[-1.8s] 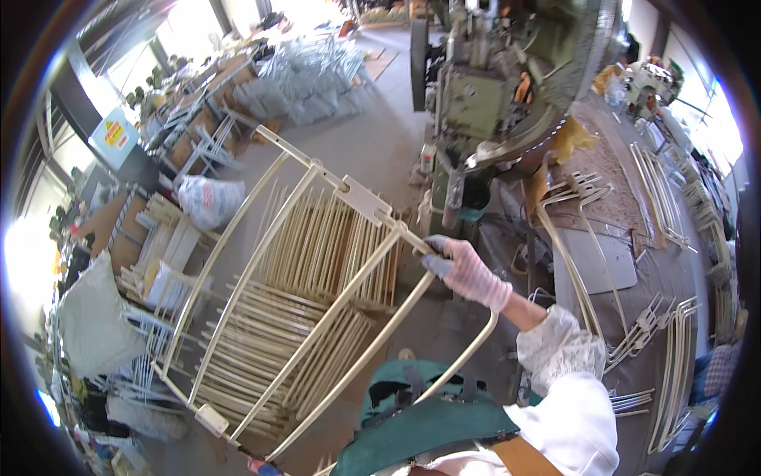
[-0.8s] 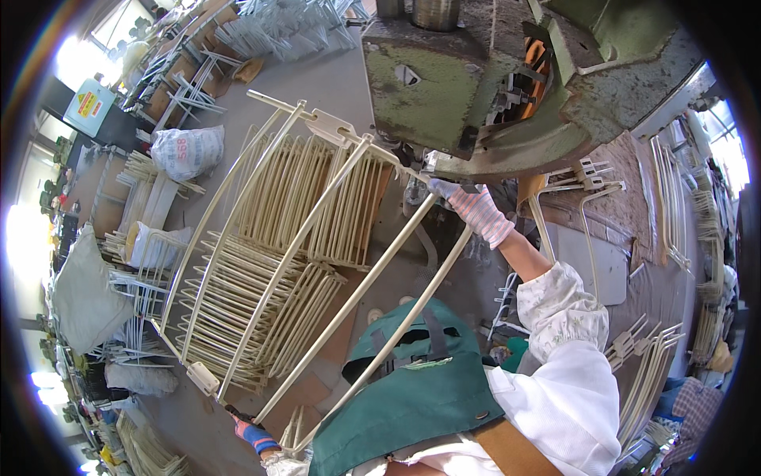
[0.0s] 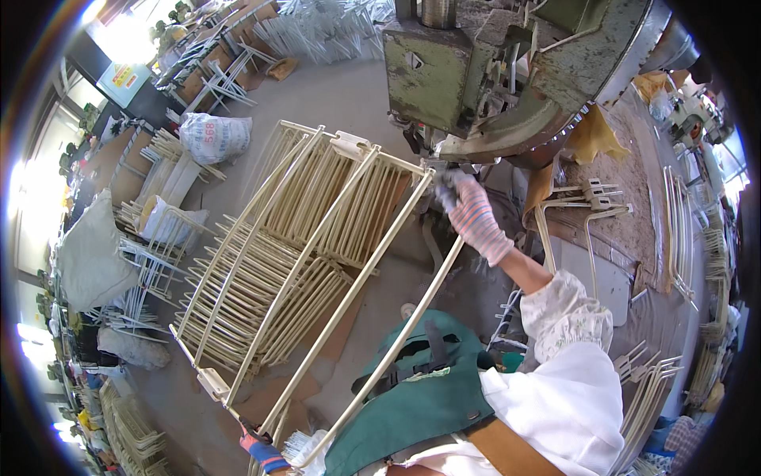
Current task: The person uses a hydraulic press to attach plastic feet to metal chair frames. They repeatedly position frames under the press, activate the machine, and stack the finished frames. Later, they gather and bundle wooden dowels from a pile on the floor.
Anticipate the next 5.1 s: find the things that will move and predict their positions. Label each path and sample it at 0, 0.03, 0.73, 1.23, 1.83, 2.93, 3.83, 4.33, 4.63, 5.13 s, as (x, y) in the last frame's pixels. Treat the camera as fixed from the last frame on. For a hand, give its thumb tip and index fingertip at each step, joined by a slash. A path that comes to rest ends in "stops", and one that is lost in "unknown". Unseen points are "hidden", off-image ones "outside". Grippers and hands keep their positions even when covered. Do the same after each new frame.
cream metal tube frame: (309, 276) (308, 277) (305, 279) (310, 279) (306, 273) (296, 266) (291, 318) (311, 298) (314, 295) (324, 298)
left hand: (237, 414)/(252, 425) (239, 413)/(254, 424) (252, 414)/(254, 420) (249, 414)/(252, 418) (232, 410)/(234, 413) (220, 381)/(212, 384) (235, 433)/(230, 432) (236, 419)/(229, 418) (240, 418)/(239, 418) (252, 429)/(257, 435)
right hand: (432, 187)/(433, 183) (429, 194)/(428, 192) (405, 185)/(398, 194) (407, 175)/(400, 182) (401, 182)/(399, 193) (450, 179)/(448, 191) (414, 188)/(431, 218) (426, 178)/(432, 169) (430, 172)/(439, 177) (440, 166)/(439, 175)

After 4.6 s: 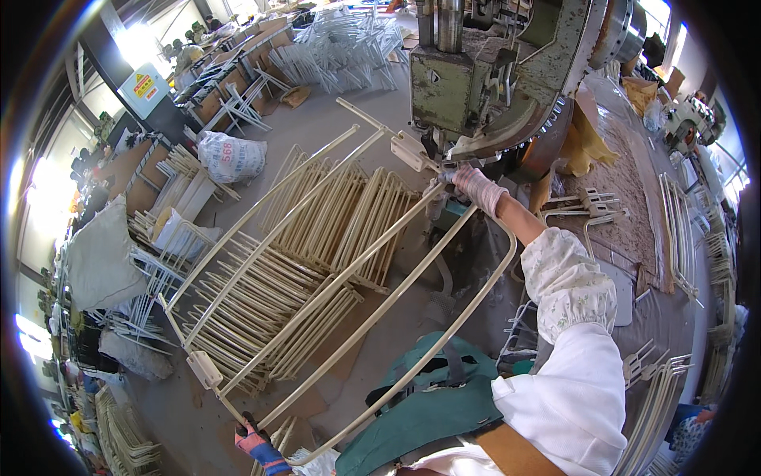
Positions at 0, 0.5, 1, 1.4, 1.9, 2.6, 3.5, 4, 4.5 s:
cream metal tube frame: (333, 288) (343, 290) (347, 295) (354, 300) (351, 300) (346, 286) (339, 280) (335, 279) (340, 312)
left hand: (245, 418)/(243, 418) (256, 428)/(261, 435) (265, 445)/(267, 445) (272, 449)/(272, 450) (282, 441)/(282, 446) (240, 417)/(243, 416) (232, 392)/(225, 393) (227, 389)/(224, 390) (206, 413)/(213, 414)
right hand: (438, 180)/(446, 185) (447, 175)/(446, 183) (445, 174)/(448, 182) (443, 184)/(439, 183) (427, 190)/(421, 196) (424, 183)/(415, 192) (473, 200)/(474, 207) (475, 201)/(472, 209) (439, 201)/(436, 217)

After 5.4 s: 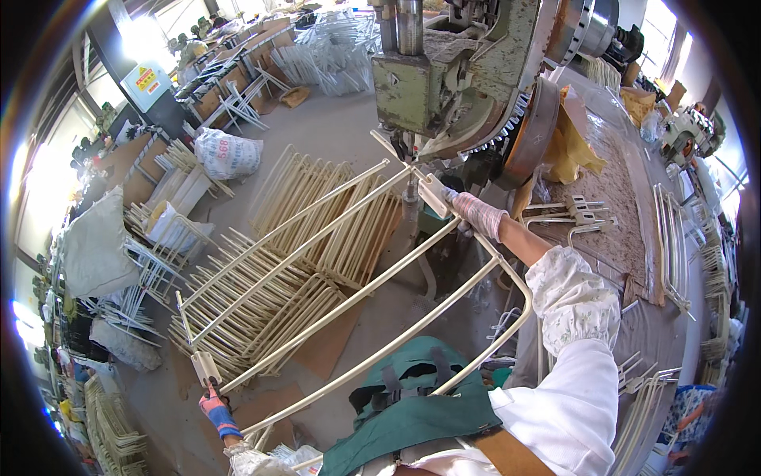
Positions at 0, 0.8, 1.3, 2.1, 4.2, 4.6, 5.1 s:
cream metal tube frame: (339, 300) (339, 305) (343, 313) (338, 303) (332, 328) (334, 323) (324, 321)
left hand: (209, 380)/(214, 396) (203, 385)/(205, 397) (196, 390)/(203, 404) (198, 386)/(203, 400) (233, 407)/(213, 396) (206, 356)/(209, 360) (179, 355)/(176, 357)
right hand: (445, 195)/(444, 210) (430, 186)/(429, 197) (440, 192)/(432, 212) (418, 179)/(416, 195) (368, 191)/(364, 198) (385, 190)/(382, 197) (400, 186)/(395, 190)

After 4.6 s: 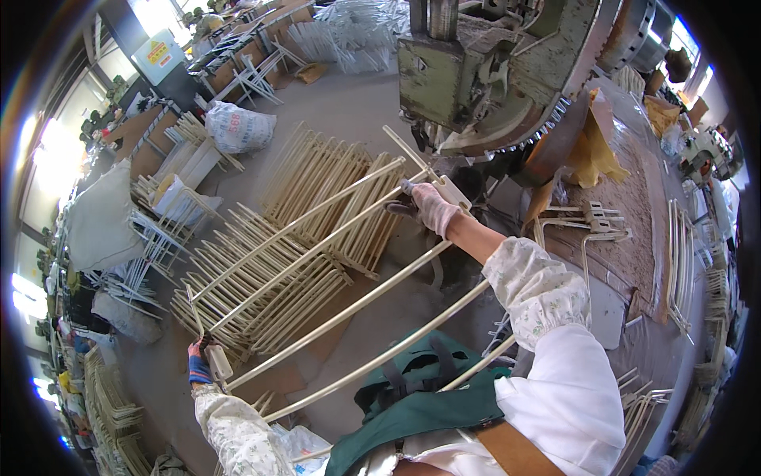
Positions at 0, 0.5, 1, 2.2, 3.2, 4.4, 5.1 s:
cream metal tube frame: (339, 312) (328, 310) (329, 296) (279, 332) (251, 388) (314, 396) (347, 348)
left hand: (206, 335)/(209, 339) (179, 333)/(176, 334) (182, 306)/(182, 316) (134, 374)/(146, 378) (123, 450)/(107, 455) (89, 397)/(83, 381) (124, 329)/(118, 321)
right hand: (403, 179)/(399, 186) (420, 177)/(414, 181) (451, 190)/(447, 208) (383, 159)/(366, 168) (349, 291)/(357, 284) (516, 309)/(546, 313) (592, 362)/(595, 321)

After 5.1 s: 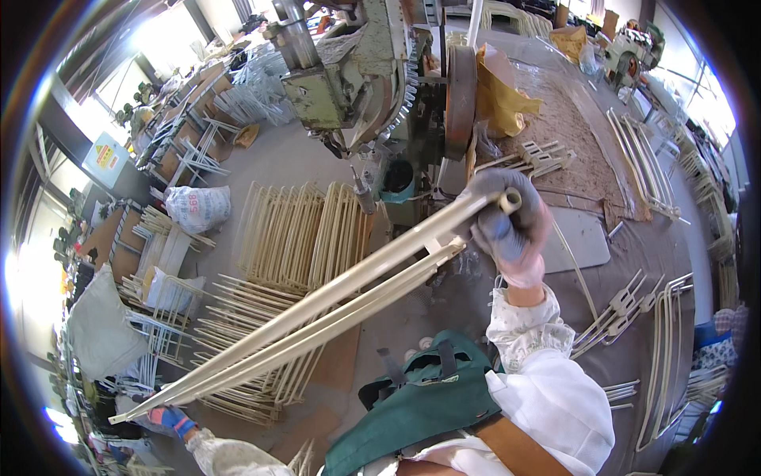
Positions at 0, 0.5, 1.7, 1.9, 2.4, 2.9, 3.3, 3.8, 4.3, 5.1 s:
cream metal tube frame: (321, 327) (345, 377) (389, 288) (404, 272) (337, 327) (324, 343) (329, 335) (333, 337) (341, 337) (352, 334)
left hand: (144, 394)/(138, 391) (168, 399)/(155, 414) (259, 357)/(254, 349) (267, 333)/(266, 324) (192, 410)/(199, 404) (185, 412)/(191, 409) (197, 412)/(181, 398) (197, 418)/(185, 409) (208, 434)/(196, 423) (211, 422)/(204, 416)
right hand: (494, 222)/(475, 188) (486, 289)/(492, 256) (619, 19)/(560, 13) outside (385, 153)/(389, 166) (369, 196)/(370, 195) (356, 174)/(364, 188) (362, 173)/(364, 183) (358, 175)/(360, 183) (369, 166)/(368, 176)

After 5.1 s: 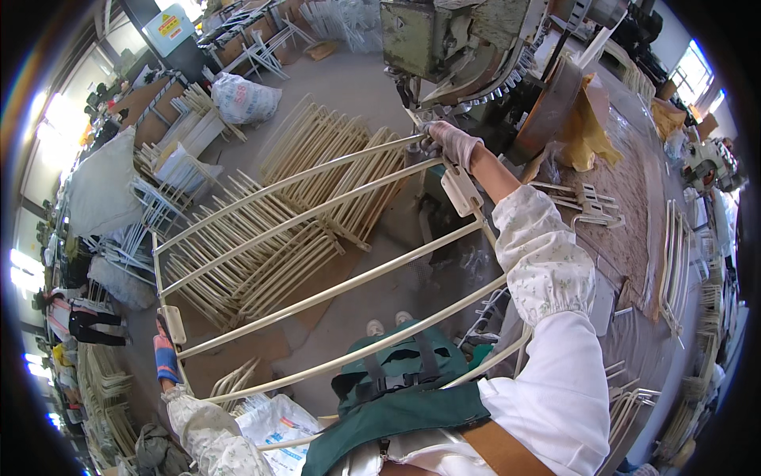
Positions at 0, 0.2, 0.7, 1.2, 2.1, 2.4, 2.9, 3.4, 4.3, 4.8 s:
cream metal tube frame: (333, 289) (314, 295) (305, 271) (314, 286) (339, 301) (335, 300) (330, 298) (314, 288) (310, 263) (304, 254)
left hand: (161, 325)/(156, 317) (151, 342)/(141, 329) (147, 303)/(139, 281) (150, 332)/(136, 319) (199, 373)/(188, 356) (195, 359)/(183, 344) (191, 329)/(183, 320) (169, 262)/(169, 278) (189, 204)/(177, 218) (184, 191)/(174, 204)
right hand: (421, 129)/(416, 138) (400, 132)/(397, 139) (408, 129)/(404, 137) (398, 128)/(396, 135) (402, 140)/(404, 141) (382, 131)/(371, 140) (384, 125)/(373, 131) (376, 131)/(369, 137) (427, 163)/(426, 190) (423, 157)/(419, 188)

